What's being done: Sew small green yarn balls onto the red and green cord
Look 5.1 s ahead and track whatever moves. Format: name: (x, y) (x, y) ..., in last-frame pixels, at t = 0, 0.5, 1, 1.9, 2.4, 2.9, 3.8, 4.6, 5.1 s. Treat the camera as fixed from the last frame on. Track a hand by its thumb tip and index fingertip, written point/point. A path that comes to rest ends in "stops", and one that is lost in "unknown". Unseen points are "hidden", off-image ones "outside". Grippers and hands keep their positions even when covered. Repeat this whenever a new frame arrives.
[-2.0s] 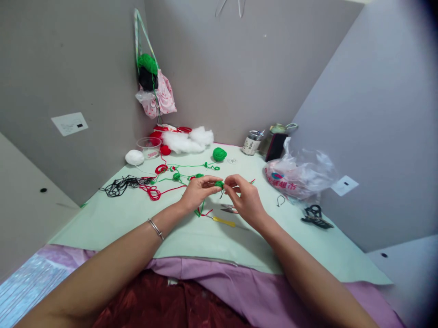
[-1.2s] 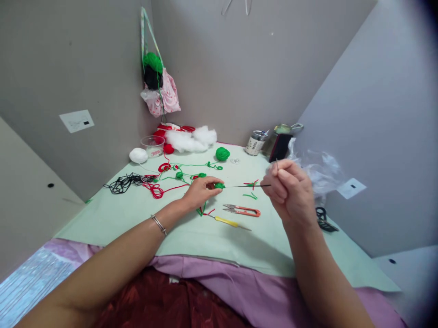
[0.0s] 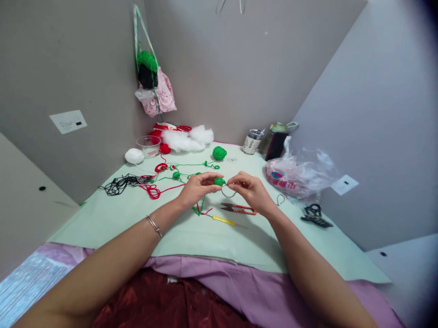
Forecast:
small green crocheted ball: (220, 182) (220, 184) (217, 187) (217, 183) (215, 182) (216, 193) (214, 181) (215, 184) (217, 185)
needle with black yarn: (226, 184) (224, 186) (219, 186) (225, 183) (227, 184) (256, 171) (237, 183) stops
red thread snips: (239, 209) (239, 209) (239, 209) (239, 209) (239, 209) (239, 209) (236, 207) (226, 186) (223, 186)
left hand: (222, 189)/(223, 178) (224, 190)/(222, 182) (223, 193)/(223, 188) (219, 188)/(219, 180) (218, 188)/(219, 179) (221, 190)/(219, 190) (214, 178)/(218, 175) (219, 187)/(221, 175) (220, 190)/(223, 177)
right hand: (229, 185)/(228, 187) (224, 186)/(227, 188) (224, 186)/(219, 188) (230, 184)/(228, 188) (230, 185)/(228, 190) (255, 165)/(257, 168) (240, 211)/(237, 208) (224, 185)/(223, 193) (223, 188)/(226, 195)

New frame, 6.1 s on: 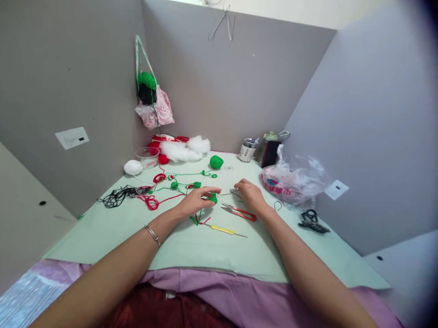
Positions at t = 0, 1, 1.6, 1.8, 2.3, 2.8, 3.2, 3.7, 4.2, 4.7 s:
small green crocheted ball: (212, 199) (205, 207) stops
needle with black yarn: (235, 188) (241, 173) (255, 171) (254, 174) (244, 176) (241, 179) (234, 182) (224, 189) stops
red and green crocheted piece: (190, 186) (190, 186) (190, 186) (190, 186) (190, 186) (190, 179) (205, 180) (219, 190) stops
left hand: (215, 204)/(222, 191) (209, 185)/(205, 183) (211, 194)/(211, 196) (199, 184)/(200, 182) (189, 187)/(190, 188) (190, 180)/(188, 181) (204, 180)/(202, 186) (218, 191)/(215, 197) (206, 174)/(199, 184) (215, 195)/(217, 189)
right hand: (239, 189)/(234, 189) (244, 174)/(242, 171) (256, 167)/(256, 169) (255, 169)/(255, 172) (245, 175)/(244, 176) (241, 177)/(240, 179) (233, 184)/(232, 183) (221, 191)/(222, 192) stops

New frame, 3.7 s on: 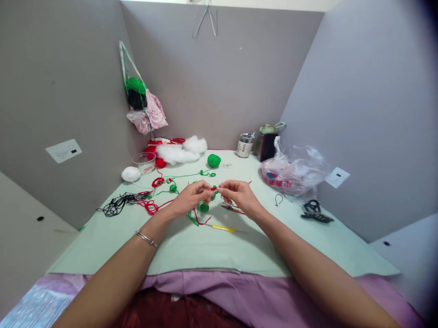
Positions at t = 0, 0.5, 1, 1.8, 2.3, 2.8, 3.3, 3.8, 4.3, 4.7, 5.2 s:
left hand: (214, 191)/(212, 196) (200, 174)/(194, 185) (211, 195)/(213, 188) (211, 194)/(212, 192) (207, 187)/(207, 186) (209, 192)/(209, 189) (211, 193)/(212, 190) (211, 191)/(212, 190) (211, 190)/(211, 190) (213, 192)/(213, 191) (215, 194)/(209, 191)

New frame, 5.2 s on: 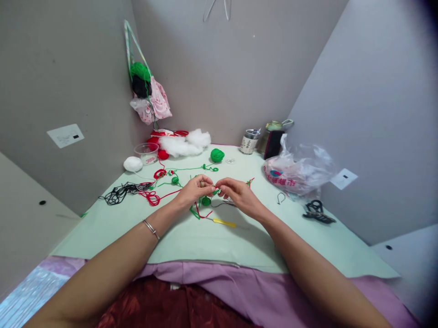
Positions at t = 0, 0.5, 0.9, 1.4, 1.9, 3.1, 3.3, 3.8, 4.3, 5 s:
needle with black yarn: (217, 187) (234, 175) (263, 161) (272, 159) (222, 186) (218, 188) stops
left hand: (219, 189)/(213, 185) (222, 197)/(217, 194) (219, 194)/(214, 191) (219, 194)/(214, 191) (215, 187)/(211, 182) (215, 189)/(212, 186) (212, 186)/(210, 185) (211, 186)/(213, 187) (214, 185)/(211, 182) (216, 188)/(215, 186)
right hand: (220, 189)/(216, 189) (234, 172)/(235, 179) (262, 158)/(269, 167) (270, 157)/(273, 162) (226, 186)/(224, 188) (221, 191)/(221, 195) (220, 193)/(222, 198) (217, 193)/(219, 200) (215, 196)/(219, 204) (217, 190)/(221, 200)

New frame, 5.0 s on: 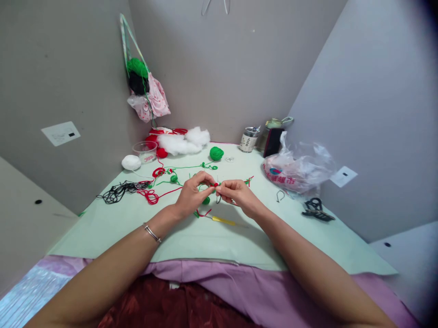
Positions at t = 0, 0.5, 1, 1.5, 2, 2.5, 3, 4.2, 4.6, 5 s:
needle with black yarn: (217, 189) (222, 185) (240, 170) (256, 170) (236, 169) (222, 182) (222, 183) (222, 183) (216, 184) (219, 188)
right hand: (216, 189)/(220, 199) (222, 185)/(221, 189) (242, 167)/(247, 172) (254, 166)/(261, 170) (237, 170)/(237, 171) (227, 183)/(223, 186) (227, 184)/(224, 189) (221, 185)/(223, 185) (218, 188)/(215, 188) (220, 185)/(220, 188)

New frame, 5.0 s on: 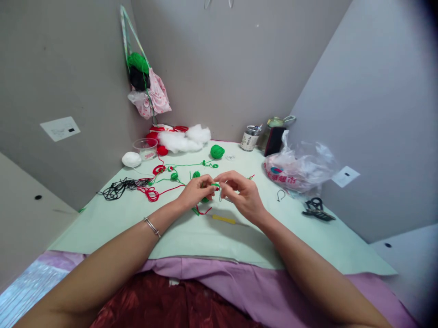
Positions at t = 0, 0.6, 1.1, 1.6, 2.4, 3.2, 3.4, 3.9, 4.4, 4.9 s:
needle with black yarn: (220, 186) (239, 180) (224, 183) (222, 184) (221, 186) (230, 178) (242, 170) (249, 167) (222, 183) (249, 163)
red and green crocheted piece: (216, 186) (215, 183) (215, 183) (216, 183) (217, 184) (224, 190) (224, 191) (222, 186) (217, 182) (214, 182)
left hand: (220, 188)/(214, 189) (216, 180)/(214, 181) (216, 179)/(212, 179) (217, 180)/(213, 181) (218, 187)/(216, 187) (222, 190)/(221, 189) (223, 190)/(221, 190) (221, 185)/(219, 184) (217, 177)/(215, 185) (214, 181)/(209, 181)
right hand: (221, 183)/(220, 186) (241, 172)/(240, 174) (228, 185)/(225, 189) (226, 187)/(224, 191) (225, 188)/(223, 191) (232, 172)/(234, 176) (242, 166)/(248, 170) (249, 163)/(251, 167) (225, 184)/(221, 187) (256, 161)/(250, 157)

